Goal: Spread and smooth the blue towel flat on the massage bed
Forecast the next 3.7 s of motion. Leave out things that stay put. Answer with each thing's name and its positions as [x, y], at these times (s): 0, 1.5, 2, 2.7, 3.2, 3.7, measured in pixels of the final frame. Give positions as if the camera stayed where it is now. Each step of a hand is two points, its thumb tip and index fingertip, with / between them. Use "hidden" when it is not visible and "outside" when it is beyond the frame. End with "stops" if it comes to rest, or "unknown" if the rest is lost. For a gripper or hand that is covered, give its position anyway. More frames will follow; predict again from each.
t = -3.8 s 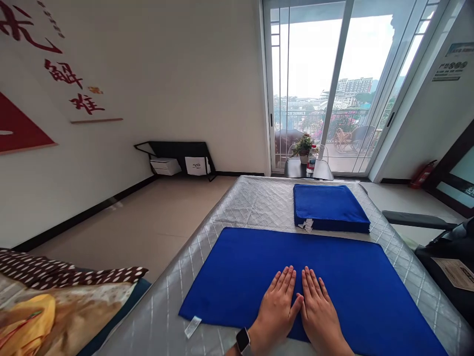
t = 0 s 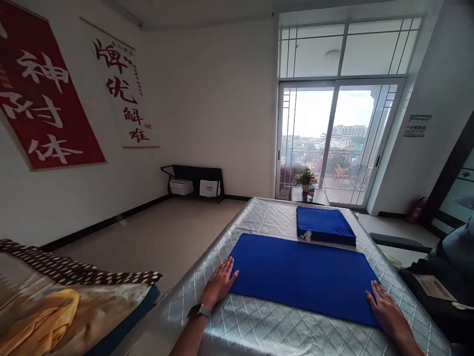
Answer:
left hand: [237, 272]/[235, 259] [300, 262]/[298, 252] [293, 261]/[288, 250] [268, 257]/[264, 245] [254, 252]/[250, 241] [250, 249]/[244, 240]
right hand: [371, 300]/[366, 284] [298, 262]/[299, 253] [304, 264]/[307, 254] [326, 267]/[329, 258] [339, 271]/[341, 262] [353, 273]/[355, 265]

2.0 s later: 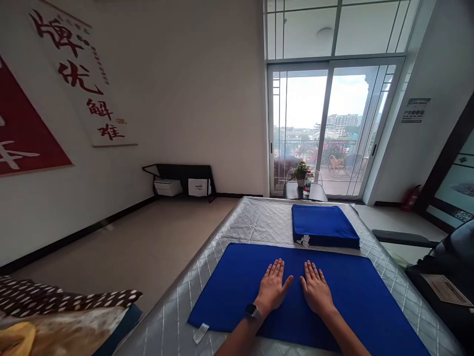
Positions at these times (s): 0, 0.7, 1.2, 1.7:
left hand: [290, 278]/[284, 262] [260, 274]/[255, 257] [243, 267]/[238, 253] [238, 263]/[231, 252]
right hand: [303, 279]/[306, 265] [329, 281]/[332, 268] [344, 283]/[346, 270] [361, 284]/[361, 272]

